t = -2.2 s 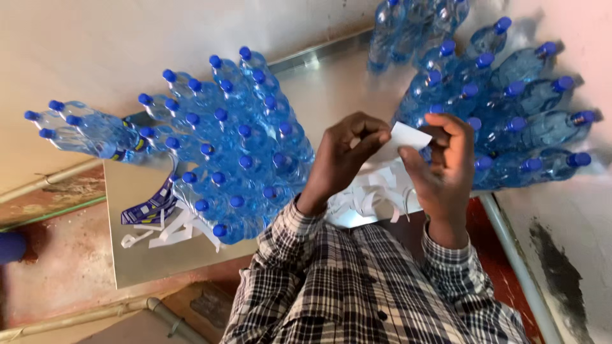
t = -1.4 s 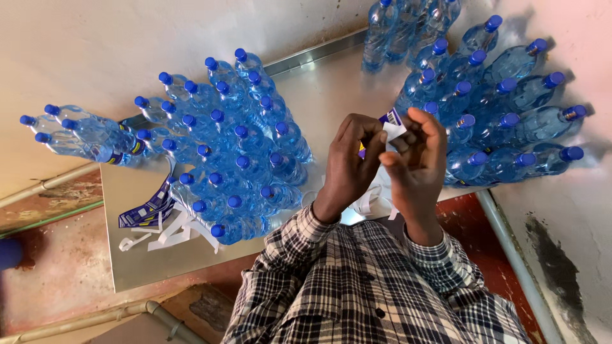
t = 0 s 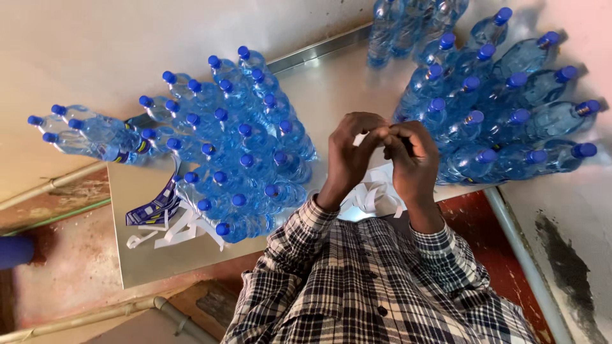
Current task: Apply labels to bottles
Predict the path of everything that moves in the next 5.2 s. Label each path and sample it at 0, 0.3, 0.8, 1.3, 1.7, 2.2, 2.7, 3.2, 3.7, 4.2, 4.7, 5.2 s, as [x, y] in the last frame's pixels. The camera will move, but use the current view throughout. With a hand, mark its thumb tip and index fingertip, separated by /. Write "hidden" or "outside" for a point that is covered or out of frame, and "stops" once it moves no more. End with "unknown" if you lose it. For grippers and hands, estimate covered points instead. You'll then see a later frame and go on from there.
purple bottle label: [375, 141] [394, 129] [426, 119] [441, 120] [379, 121] [395, 145] [449, 148] [380, 128] [359, 131] stops
blue-capped clear water bottle: [383, 31] [383, 31] [383, 31] [383, 31] [383, 31] [383, 31] [395, 16] [360, 101] [359, 106] stops
white backing paper strip: hidden [351, 122] [400, 183] hidden hidden hidden hidden hidden hidden hidden hidden hidden
left hand: [388, 135]/[386, 133] [312, 109]/[322, 117] [419, 197]/[417, 203] [404, 169]/[377, 123] [362, 109]/[361, 95] [411, 139]/[425, 76] [422, 24]/[377, 4] [381, 93]/[358, 104] [343, 120]/[342, 124] [339, 124]/[342, 133] [339, 124]/[342, 132] [345, 122]/[348, 134]
right hand: [386, 139]/[389, 136] [423, 134]/[418, 128] [482, 127]/[479, 114] [428, 153]/[421, 142] [407, 152]/[446, 120] [410, 138]/[423, 104] [448, 146]/[465, 136] [385, 115]/[392, 117] [372, 126]/[383, 126] [378, 121]/[381, 124] [378, 121]/[383, 121] [374, 123]/[375, 125]

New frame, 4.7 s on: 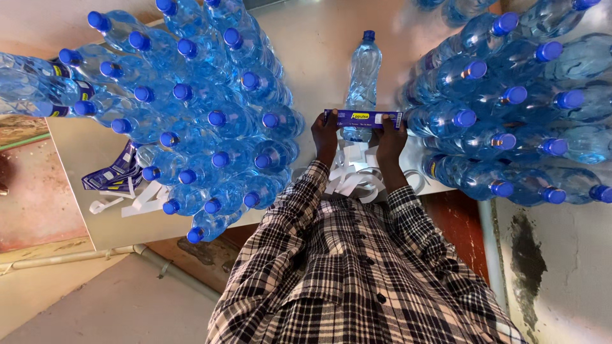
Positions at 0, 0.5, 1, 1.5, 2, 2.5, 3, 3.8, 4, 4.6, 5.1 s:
purple bottle label: [361, 118] [362, 120] [352, 117] [350, 114] [361, 116] [385, 143] hidden hidden hidden hidden hidden
purple bottle label: hidden hidden hidden hidden hidden hidden hidden hidden hidden [115, 166] [119, 136]
blue-capped clear water bottle: [362, 86] [364, 87] [357, 90] [353, 89] [382, 74] [430, 74] [354, 117] [430, 52] [427, 50] [418, 47] [418, 47]
left hand: [338, 104]/[340, 114] [346, 103]/[347, 117] [345, 99]/[347, 109] [334, 97]/[339, 109] [343, 90]/[345, 94] [399, 172]/[362, 121] [390, 137]/[357, 84] [441, 107]/[408, 55] [264, 204]/[263, 190] [118, 173]/[118, 166] [120, 148]/[110, 156]
right hand: [386, 107]/[392, 105] [381, 108]/[382, 110] [371, 106]/[371, 106] [357, 82]/[351, 93] [388, 74]/[370, 62] [440, 115]/[406, 65] [356, 151]/[378, 106] [376, 183]/[389, 152] [362, 171]/[367, 143] [369, 172]/[377, 150] [367, 175]/[377, 153]

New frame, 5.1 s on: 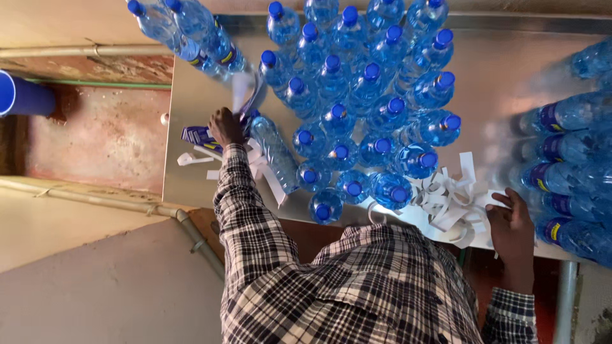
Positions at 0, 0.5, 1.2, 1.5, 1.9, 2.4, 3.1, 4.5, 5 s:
purple bottle label: [247, 97] [432, 141] outside outside outside outside outside outside outside
white backing paper strip: hidden hidden hidden hidden outside [493, 185] hidden hidden hidden
left hand: [242, 110]/[231, 113] [386, 191]/[382, 175] outside outside outside/[606, 201] [492, 197]/[484, 177] outside outside outside
right hand: [492, 210]/[506, 192] [528, 187]/[504, 132] [586, 234]/[576, 223] outside outside outside outside outside outside

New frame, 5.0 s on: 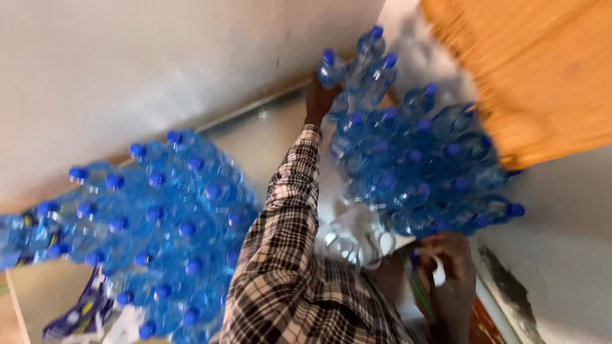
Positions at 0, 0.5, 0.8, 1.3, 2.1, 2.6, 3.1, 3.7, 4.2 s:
purple bottle label: [426, 268] [331, 192] [321, 193] [318, 213] [327, 229] [313, 235] [311, 214] [317, 220] [332, 232]
blue-capped clear water bottle: [333, 80] [304, 176] [309, 189] [309, 189] [323, 207] [315, 216] [311, 198] [325, 188] [366, 202]
left hand: [350, 84]/[326, 67] [323, 162]/[297, 169] [325, 194]/[301, 169] [292, 208]/[295, 215] [301, 224]/[302, 228] [295, 226]/[301, 234] [284, 210]/[290, 224] [293, 198]/[299, 203] [351, 252]/[322, 201]
right hand: [439, 263]/[430, 257] [344, 181]/[352, 176] [338, 187]/[340, 184] [334, 202]/[338, 199] [341, 220]/[345, 221] [326, 231]/[325, 232] [325, 193]/[297, 203] [328, 189]/[320, 172] [388, 219]/[346, 208]

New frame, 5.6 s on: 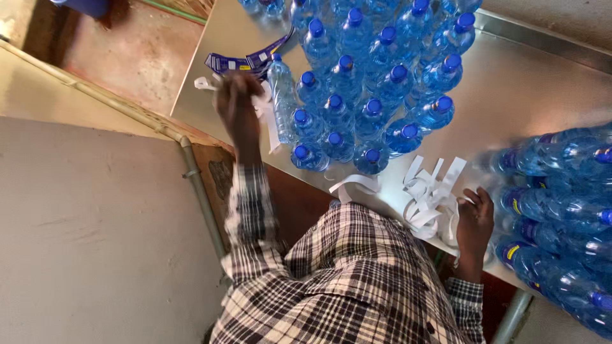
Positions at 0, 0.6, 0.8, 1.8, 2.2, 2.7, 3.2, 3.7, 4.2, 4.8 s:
purple bottle label: [279, 44] [284, 33] [281, 32] [450, 167] [492, 186] [511, 189] [516, 171] [542, 173] [528, 187] [509, 194]
left hand: [263, 88]/[264, 86] [279, 30]/[283, 32] [277, 30]/[277, 32] [439, 169]/[447, 159] [497, 183]/[510, 180] [526, 189]/[518, 187] [522, 165]/[521, 149] [531, 195]/[527, 184] [522, 187]/[519, 186] [497, 178]/[497, 178]
right hand: [461, 201]/[479, 188] [466, 219]/[486, 210] [466, 220]/[485, 214] [483, 177]/[487, 170] [486, 200]/[485, 200] [501, 208]/[498, 207] [497, 197]/[498, 203] [518, 186]/[513, 194] [516, 187]/[515, 201] [548, 211]/[534, 216]

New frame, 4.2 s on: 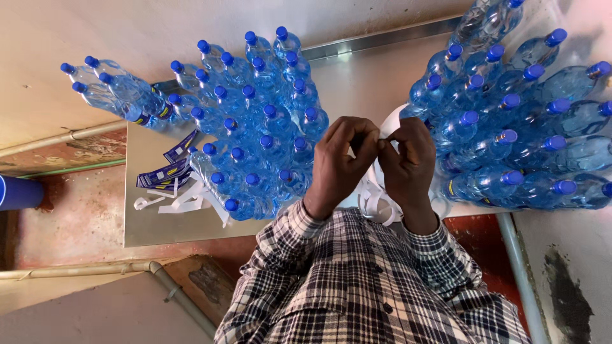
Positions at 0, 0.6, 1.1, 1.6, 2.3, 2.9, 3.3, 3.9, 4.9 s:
purple bottle label: [388, 132] [386, 144] [398, 129] [473, 114] [393, 124] [423, 128] [411, 129] [397, 113] [431, 111]
white backing paper strip: hidden hidden hidden hidden hidden hidden hidden [384, 122] [405, 134]
left hand: [376, 133]/[372, 133] [363, 138]/[360, 137] [374, 136]/[378, 136] [354, 153]/[355, 155] [378, 116]/[383, 102] [397, 142]/[403, 144] [407, 128]/[401, 119] [369, 122]/[367, 123] [397, 117]/[399, 98]
right hand: [380, 136]/[389, 146] [406, 139]/[407, 148] [406, 145]/[402, 149] [520, 141]/[534, 117] [462, 163]/[469, 153] [429, 138]/[431, 140] [411, 144]/[424, 136] [459, 132]/[458, 129] [477, 166]/[481, 156]

